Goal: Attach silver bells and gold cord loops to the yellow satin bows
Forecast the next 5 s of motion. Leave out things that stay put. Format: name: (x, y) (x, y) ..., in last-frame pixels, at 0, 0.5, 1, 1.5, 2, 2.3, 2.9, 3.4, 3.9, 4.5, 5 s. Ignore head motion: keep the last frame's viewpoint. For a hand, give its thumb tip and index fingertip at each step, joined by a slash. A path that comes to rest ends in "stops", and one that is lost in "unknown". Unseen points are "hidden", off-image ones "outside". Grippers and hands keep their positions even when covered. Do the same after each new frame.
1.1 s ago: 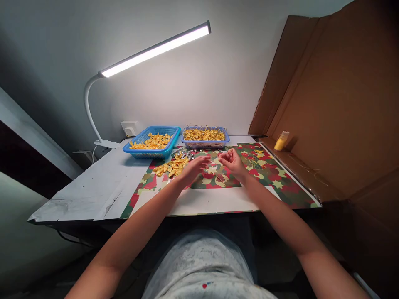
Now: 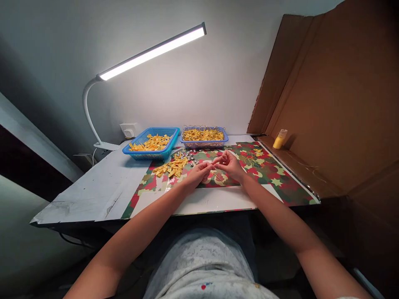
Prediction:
thin gold cord: (211, 166) (212, 167) (213, 167) (214, 167) (213, 164) (214, 164) (212, 163) (204, 171) (197, 196) (201, 204) (202, 199)
left hand: (214, 165)/(212, 171) (215, 166)/(213, 172) (216, 168)/(214, 173) (217, 167)/(215, 173) (212, 164)/(211, 167) (214, 166)/(215, 168) (214, 164)/(214, 166) (199, 170)/(202, 176) (193, 188)/(193, 203) (203, 201)/(201, 218) (200, 196)/(201, 213)

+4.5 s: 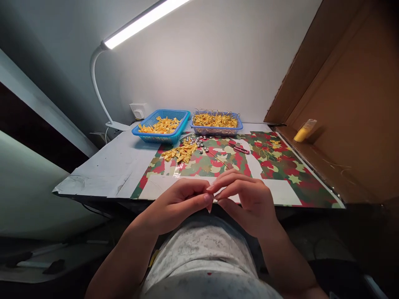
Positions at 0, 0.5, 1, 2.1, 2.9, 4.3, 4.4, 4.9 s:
left hand: (215, 195)/(211, 212) (211, 188)/(211, 206) (214, 191)/(200, 210) (211, 190)/(199, 205) (210, 189)/(199, 203) (209, 189)/(197, 203) stops
right hand: (216, 201)/(218, 207) (223, 193)/(222, 195) (220, 190)/(216, 200) (216, 190)/(217, 202) stops

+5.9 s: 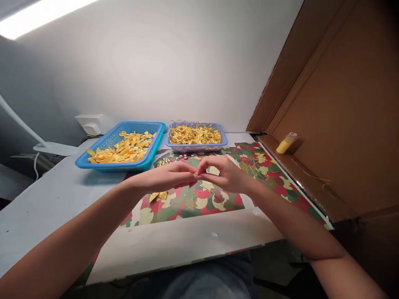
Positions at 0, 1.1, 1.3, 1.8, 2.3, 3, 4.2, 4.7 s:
thin gold cord: (195, 177) (191, 146) (190, 146) (189, 149) stops
left hand: (202, 176)/(189, 188) (191, 143)/(189, 152) (190, 145)/(186, 152) (189, 148)/(187, 153) stops
right hand: (198, 177)/(198, 178) (191, 143)/(194, 150) (190, 144)/(193, 151) (189, 151)/(193, 154) (188, 151)/(193, 154) (188, 151)/(193, 155) (188, 153)/(193, 155) (188, 154)/(193, 155)

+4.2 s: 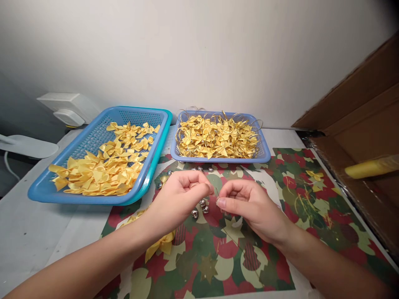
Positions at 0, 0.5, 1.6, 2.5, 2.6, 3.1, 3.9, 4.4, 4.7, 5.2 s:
left hand: (207, 188)/(206, 200) (208, 189)/(205, 200) (210, 186)/(210, 196) (214, 185)/(207, 196) (214, 185)/(207, 197) (213, 184)/(207, 197) (213, 185)/(208, 197) (215, 189)/(210, 198) (216, 189)/(212, 197) (214, 187)/(214, 199)

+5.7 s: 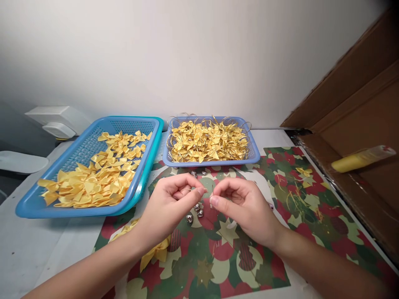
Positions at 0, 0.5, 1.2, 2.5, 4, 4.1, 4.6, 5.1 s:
sewing needle: (212, 192) (207, 195) (207, 195) (205, 198) stops
left hand: (205, 187)/(201, 199) (205, 191)/(198, 201) (204, 194)/(197, 203) (199, 199)/(197, 208) (201, 198)/(200, 206) (201, 198)/(201, 206) (201, 197)/(198, 206) (201, 198)/(197, 208)
right hand: (208, 199)/(213, 204) (199, 206)/(210, 209) (198, 207)/(211, 208) (197, 218)/(209, 213) (198, 214)/(211, 212) stops

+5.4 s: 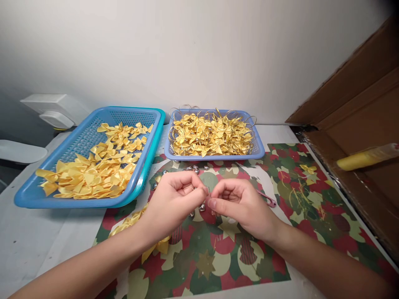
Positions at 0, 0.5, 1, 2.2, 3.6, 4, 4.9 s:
right hand: (201, 209)/(215, 207) (200, 210)/(215, 206) (203, 209)/(215, 207) (204, 212)/(214, 210) (208, 207)/(220, 210) stops

